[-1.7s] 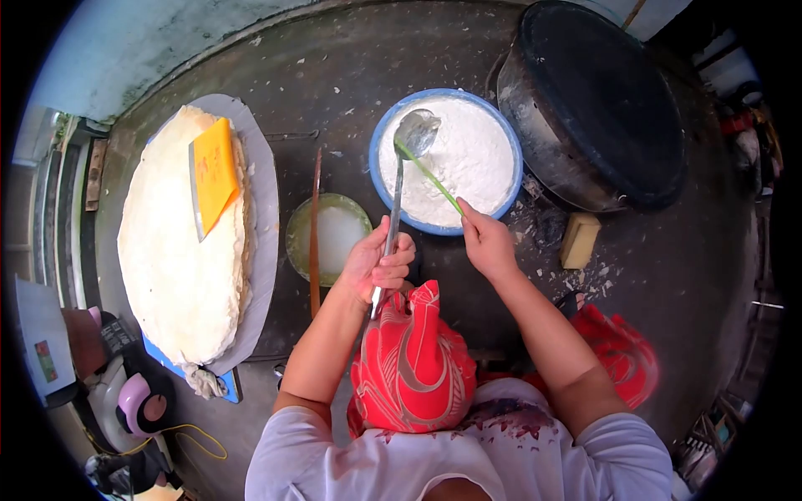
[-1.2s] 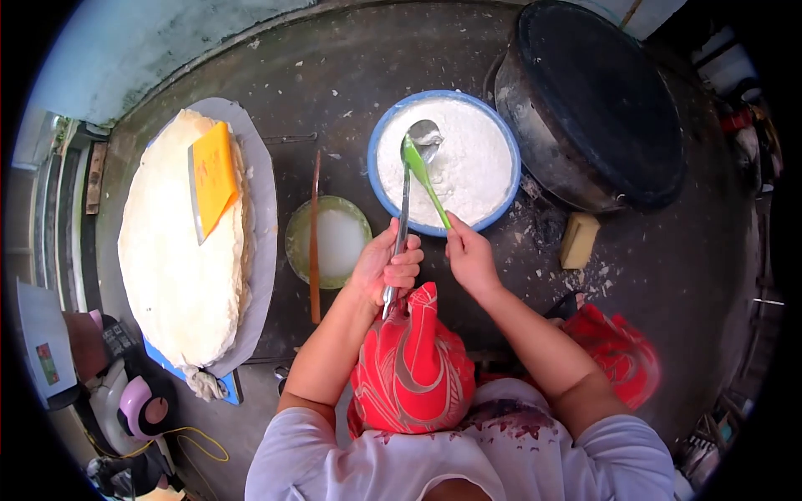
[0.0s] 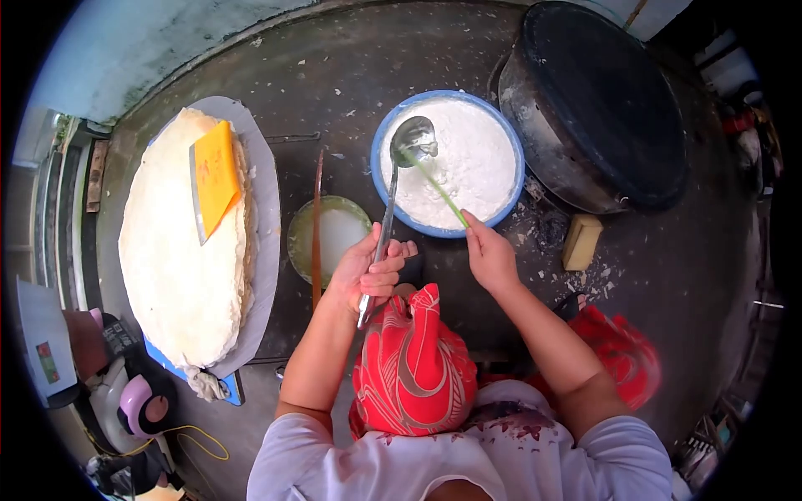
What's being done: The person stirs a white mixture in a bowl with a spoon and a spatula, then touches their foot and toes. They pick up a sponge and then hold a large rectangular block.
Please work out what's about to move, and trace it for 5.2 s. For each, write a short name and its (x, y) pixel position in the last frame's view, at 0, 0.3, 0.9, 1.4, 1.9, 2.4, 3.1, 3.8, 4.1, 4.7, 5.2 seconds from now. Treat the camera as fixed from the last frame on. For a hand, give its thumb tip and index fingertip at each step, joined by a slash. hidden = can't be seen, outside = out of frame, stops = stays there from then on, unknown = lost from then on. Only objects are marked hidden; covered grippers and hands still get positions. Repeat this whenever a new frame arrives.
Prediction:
metal ladle: (390, 208) (381, 216) (332, 262) (338, 282) (367, 256) stops
green spatula: (436, 187) (473, 162) (472, 194) (435, 207) (412, 225) (399, 241) (386, 220) (468, 236) (444, 219) (417, 195) (448, 144)
green bowl of cloudy water: (330, 242) (330, 242) (330, 242) (330, 242) (336, 240) (351, 227) stops
long flat wooden stick: (317, 232) (317, 232) (317, 232) (317, 232) (316, 238) (337, 223) stops
left hand: (376, 224)/(387, 252) (365, 239)/(375, 267) (324, 290)/(343, 315) (337, 295)/(355, 303) (340, 284)/(339, 277) (355, 268)/(349, 260) (348, 304)/(349, 298) (636, 377)/(647, 352) (617, 296)/(617, 276) (613, 274)/(609, 264) (613, 265)/(609, 255)
right hand: (472, 230)/(468, 212) (500, 213)/(496, 190) (495, 233)/(489, 225) (465, 246)/(461, 235) (444, 258)/(440, 247) (430, 268)/(425, 257) (418, 244)/(411, 238) (520, 244)/(509, 234) (492, 225)/(482, 217) (448, 213)/(443, 205) (456, 161)/(450, 155)

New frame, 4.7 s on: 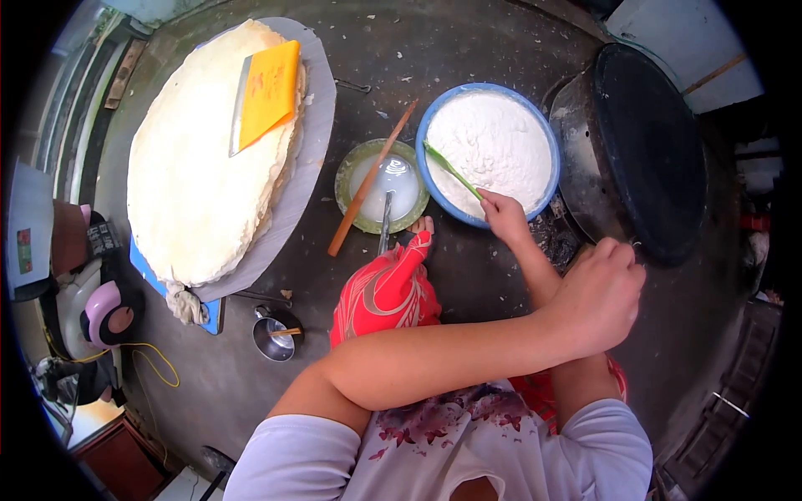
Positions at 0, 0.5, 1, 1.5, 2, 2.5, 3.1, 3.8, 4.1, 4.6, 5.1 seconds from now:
green spatula: (456, 174) (498, 138) (461, 127) (500, 152) (545, 204) (548, 174) (514, 124) (540, 133) (493, 121) (550, 166) (549, 155)
left hand: (630, 296)/(629, 286) (631, 289)/(630, 279) (630, 298)/(627, 288) (632, 301)/(631, 290) (626, 315)/(628, 304) (626, 311)/(624, 302) (628, 310)/(626, 298) (629, 309)/(627, 298) (630, 303)/(628, 292) (628, 313)/(627, 300) unknown
right hand: (480, 201)/(477, 192) (501, 156)/(495, 149) (479, 165)/(478, 152) (511, 182)/(514, 172) (536, 229)/(540, 217) (543, 195)/(543, 188) (522, 150)/(519, 140) (546, 161)/(544, 153) (515, 146)/(511, 135) (552, 197)/(551, 186) (552, 177)/(549, 168)

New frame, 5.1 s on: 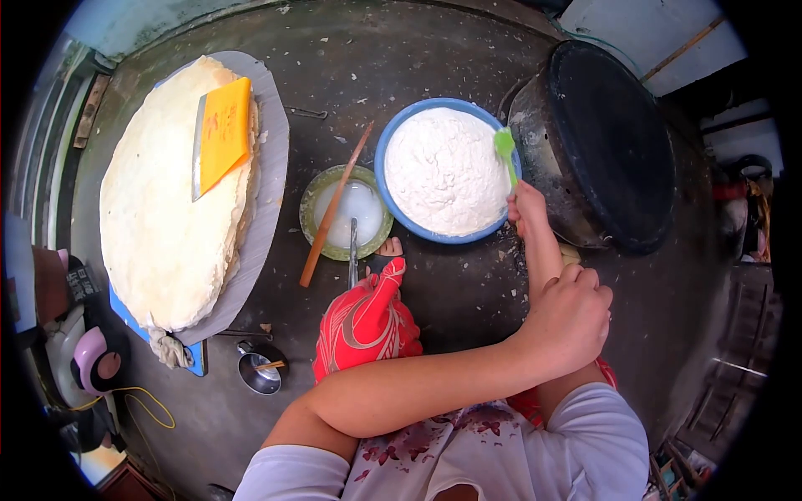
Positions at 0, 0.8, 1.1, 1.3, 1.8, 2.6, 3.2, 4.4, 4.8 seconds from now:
green spatula: (509, 163) (503, 145) (457, 135) (457, 132) (453, 185) (436, 180) (422, 176) (424, 192) (376, 226)
right hand: (514, 185)/(510, 176) (508, 178)/(505, 168) (478, 159)/(475, 147) (472, 175)/(471, 160) (469, 228)/(467, 214) unknown

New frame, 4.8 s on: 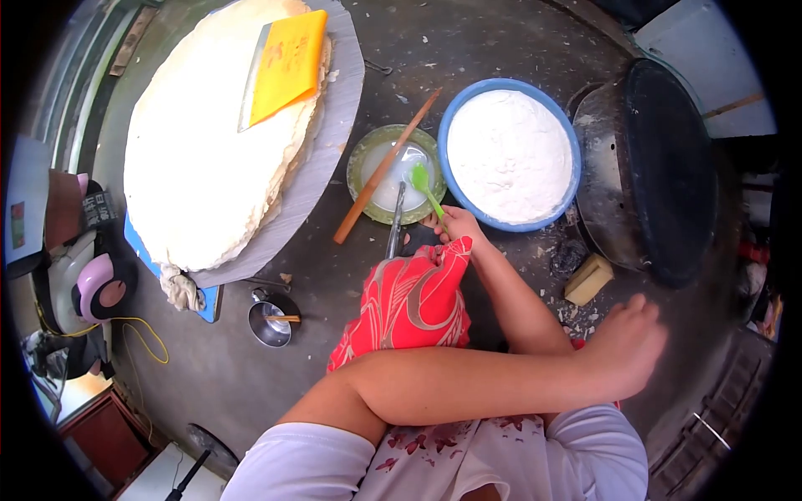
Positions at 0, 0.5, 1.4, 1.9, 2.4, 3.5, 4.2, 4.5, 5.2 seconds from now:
green spatula: (429, 195) (472, 173) (531, 225) (499, 194) (518, 223) (548, 224) (566, 193) (559, 223) (564, 191)
right hand: (442, 214)/(431, 210) (488, 222)/(480, 216) (558, 261)/(552, 240) (526, 229)/(520, 211) (550, 245)/(538, 232) (589, 245)/(580, 233) (590, 214)/(585, 205) (595, 248)/(588, 234) (576, 221)/(573, 210)

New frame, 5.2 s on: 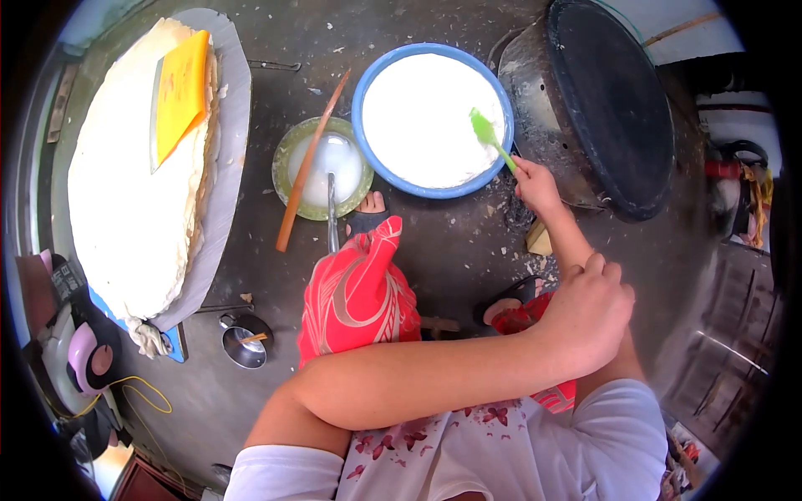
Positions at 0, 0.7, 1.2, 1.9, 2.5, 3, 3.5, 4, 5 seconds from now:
green spatula: (496, 144) (508, 153) (494, 109) (491, 188) (498, 180) (500, 150) (495, 124) (488, 101) (407, 155)
left hand: (610, 324)/(610, 300) (612, 321)/(612, 302) (617, 312)/(615, 293) (619, 312)/(618, 300) (623, 302)/(619, 292) (623, 300)/(620, 291) (623, 297)/(619, 285) (624, 301)/(619, 289) (618, 311)/(615, 295)
right hand: (516, 172)/(512, 161) (544, 140)/(539, 139) (529, 127)/(522, 124) (487, 204)/(480, 199) (487, 189)/(490, 185) (493, 164)/(486, 158) (490, 138)/(483, 134) (493, 133)/(489, 119) (435, 188)/(427, 177)

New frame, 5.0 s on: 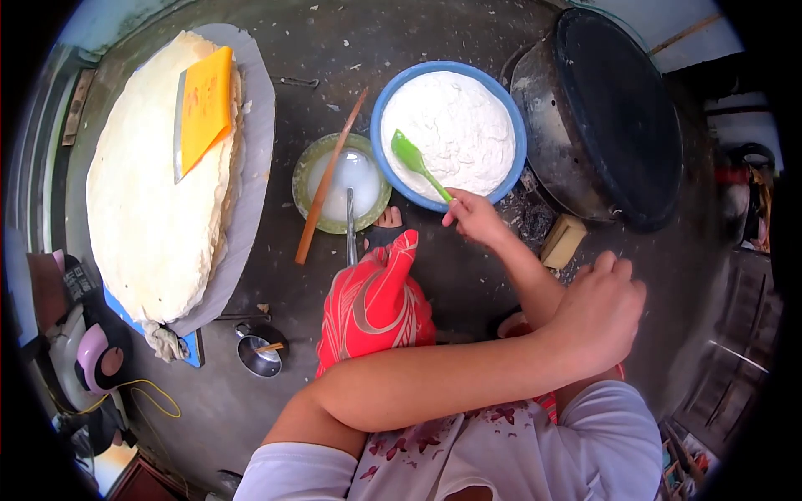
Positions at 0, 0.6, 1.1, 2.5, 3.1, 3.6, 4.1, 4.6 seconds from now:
green spatula: (425, 172) (419, 180) (492, 203) (464, 193) (511, 160) (483, 149) (460, 123) (365, 198)
right hand: (452, 203)/(444, 193) (437, 203)/(426, 195) (534, 211)/(521, 204) (497, 228)/(489, 211) (523, 204)/(522, 188) (505, 185)/(503, 169) (475, 175)/(474, 158) (368, 228)/(369, 214)

